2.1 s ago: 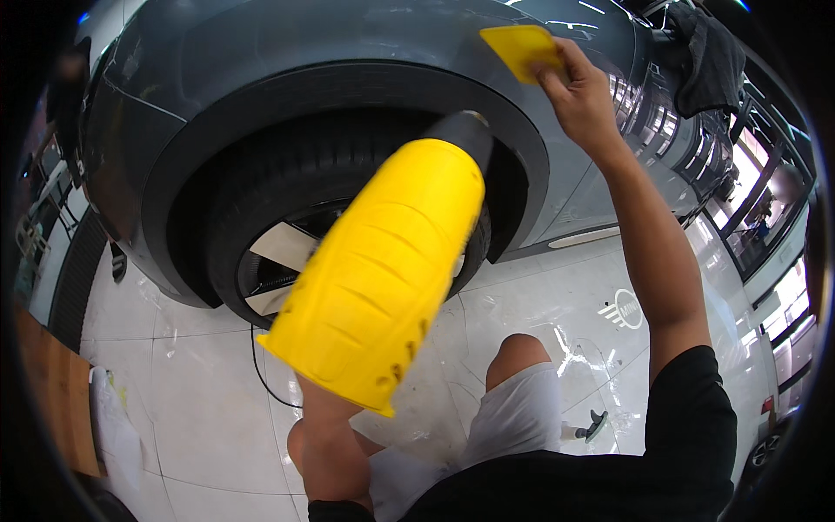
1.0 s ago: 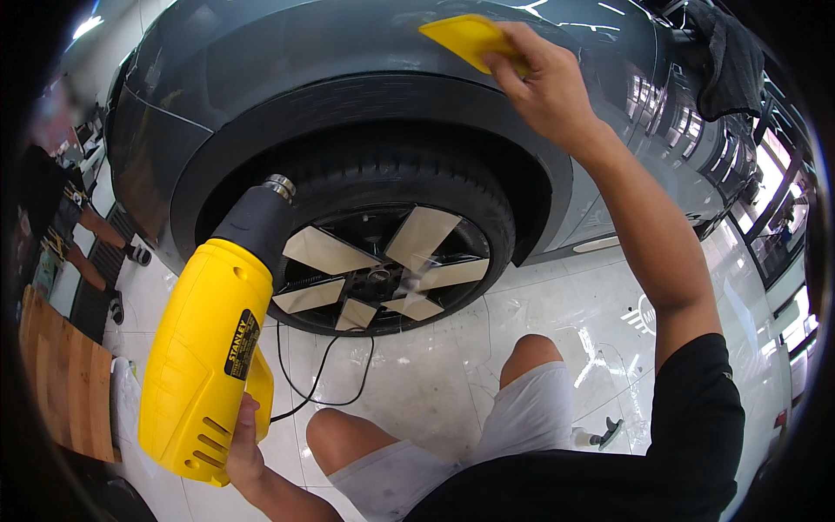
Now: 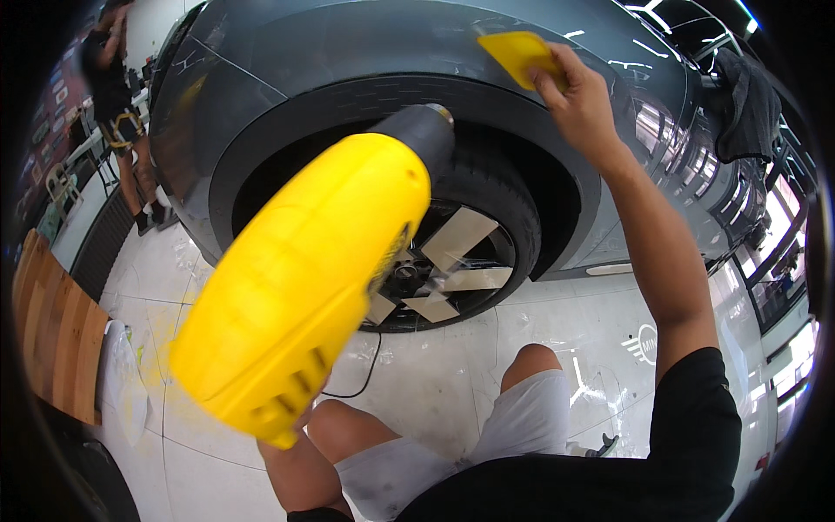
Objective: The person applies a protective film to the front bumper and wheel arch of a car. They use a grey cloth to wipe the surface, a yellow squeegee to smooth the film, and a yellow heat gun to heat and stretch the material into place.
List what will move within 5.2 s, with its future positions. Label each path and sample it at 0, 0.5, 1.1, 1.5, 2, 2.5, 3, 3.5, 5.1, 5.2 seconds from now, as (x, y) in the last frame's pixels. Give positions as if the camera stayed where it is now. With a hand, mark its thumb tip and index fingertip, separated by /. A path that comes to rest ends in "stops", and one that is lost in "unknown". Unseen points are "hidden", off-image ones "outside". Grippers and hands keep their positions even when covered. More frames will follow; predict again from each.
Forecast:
yellow heat gun: (313, 261) (199, 275) (195, 297) (195, 318) (205, 330) (177, 301) (171, 309) (185, 344) (226, 370) (226, 369)
yellow squeegee: (519, 56) (462, 70) (425, 56) (401, 82) (371, 62) (363, 50) (324, 74) (303, 62) (290, 99) (290, 99)
left hand: (293, 339)/(238, 313) (218, 345)/(193, 326) (205, 360)/(184, 339) (201, 370)/(178, 353) (218, 388)/(192, 369) (190, 364)/(175, 340) (189, 369)/(172, 344) (205, 391)/(193, 378) (241, 413)/(223, 397) (241, 413)/(223, 395)
right hand: (536, 71)/(535, 50) (488, 82)/(476, 61) (457, 68)/(445, 47) (443, 85)/(420, 65) (403, 67)/(386, 47) (389, 57)/(371, 39) (355, 71)/(332, 59) (329, 57)/(315, 47) (321, 88)/(319, 79) (323, 88)/(319, 78)

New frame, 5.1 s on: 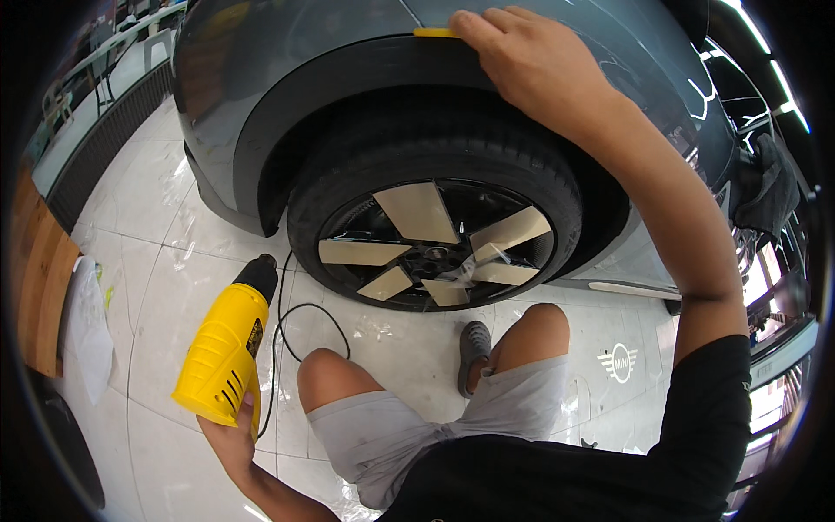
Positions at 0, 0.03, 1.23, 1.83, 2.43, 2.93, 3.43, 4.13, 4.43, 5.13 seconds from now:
yellow heat gun: (230, 342) (230, 341) (274, 298) (365, 235) (346, 264) (330, 281) (365, 260) (287, 274) (309, 305) (315, 290)
yellow squeegee: (438, 33) (438, 32) (577, 65) (622, 84) (582, 69) (564, 71) (621, 61) (539, 59) (623, 58) (598, 39)
left hand: (247, 398)/(223, 374) (248, 398)/(224, 373) (273, 365)/(245, 346) (377, 321)/(344, 286) (352, 332)/(334, 324) (336, 348)/(316, 332) (356, 353)/(332, 315) (308, 354)/(291, 319) (330, 371)/(321, 354) (340, 370)/(329, 344)
right hand: (489, 39)/(486, 27) (489, 40)/(486, 27) (608, 83)/(588, 47) (631, 106)/(637, 80) (607, 96)/(605, 74) (594, 90)/(589, 73) (631, 79)/(635, 53) (571, 78)/(558, 60) (626, 58)/(623, 31) (616, 28)/(612, 10)

